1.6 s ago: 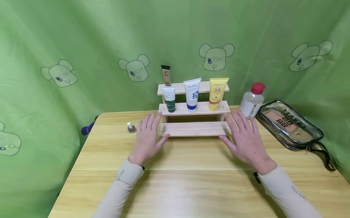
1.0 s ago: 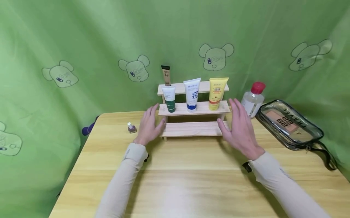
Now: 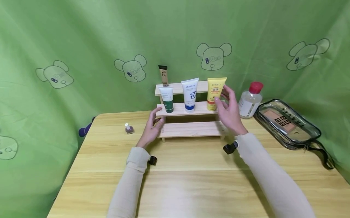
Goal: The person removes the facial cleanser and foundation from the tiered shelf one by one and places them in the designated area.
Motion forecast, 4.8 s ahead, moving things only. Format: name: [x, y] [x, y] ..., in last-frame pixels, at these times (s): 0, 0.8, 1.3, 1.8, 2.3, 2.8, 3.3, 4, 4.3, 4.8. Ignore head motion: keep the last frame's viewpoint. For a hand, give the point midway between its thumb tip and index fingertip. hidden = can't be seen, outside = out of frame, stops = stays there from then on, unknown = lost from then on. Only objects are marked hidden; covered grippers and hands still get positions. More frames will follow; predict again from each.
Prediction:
yellow cleanser tube: [215, 93] [214, 93] [222, 98] [229, 106] [240, 119] [240, 134] [239, 141] [232, 145] [233, 145] [232, 151]
right hand: [227, 91] [223, 94] [230, 97] [238, 105] [250, 115] [252, 127] [250, 133] [245, 134] [244, 135] [245, 128]

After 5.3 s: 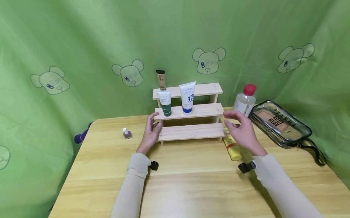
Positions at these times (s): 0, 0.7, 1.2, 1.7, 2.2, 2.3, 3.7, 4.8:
white and blue cleanser tube: [188, 98] [188, 98] [188, 98] [187, 98] [187, 99] [187, 99] [200, 104] [218, 110]
right hand: [231, 117] [208, 97] [202, 93] [198, 96] [196, 98] [196, 98] [207, 101] [226, 105]

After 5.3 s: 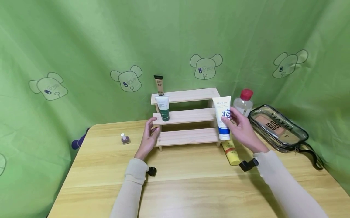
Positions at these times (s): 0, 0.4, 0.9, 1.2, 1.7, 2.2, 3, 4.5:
white and blue cleanser tube: [223, 117] [228, 124] [234, 131] [237, 133] [243, 139] [242, 143] [243, 147] [240, 145]
right hand: [231, 111] [238, 116] [244, 122] [245, 124] [251, 129] [250, 133] [250, 137] [242, 133]

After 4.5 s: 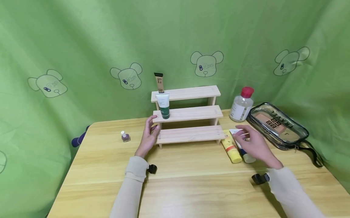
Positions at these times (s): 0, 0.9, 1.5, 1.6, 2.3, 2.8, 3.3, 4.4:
white and green cleanser tube: [164, 106] [164, 106] [164, 106] [164, 106] [164, 106] [164, 107] [164, 108] [178, 106]
right hand: [242, 131] [213, 115] [189, 106] [186, 105] [174, 105] [172, 105] [172, 107] [186, 103]

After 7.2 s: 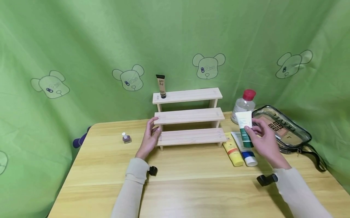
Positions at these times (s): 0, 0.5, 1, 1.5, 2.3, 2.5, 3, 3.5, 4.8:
white and green cleanser tube: [246, 128] [253, 135] [255, 139] [255, 144] [255, 147] [254, 147] stops
right hand: [255, 123] [261, 128] [263, 132] [265, 137] [264, 140] [264, 140] [263, 140] [257, 132] [206, 103]

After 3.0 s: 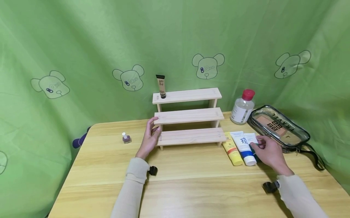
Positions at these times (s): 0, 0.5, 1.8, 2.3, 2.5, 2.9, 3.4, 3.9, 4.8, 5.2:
small beige foundation tube with black cap: [161, 86] [161, 86] [161, 86] [161, 86] [161, 86] [161, 86] [161, 86] [161, 86] [166, 83] [176, 84]
right hand: [262, 139] [256, 131] [205, 102] [190, 95] [184, 90] [177, 85] [173, 84] [170, 85] [173, 83] [183, 85]

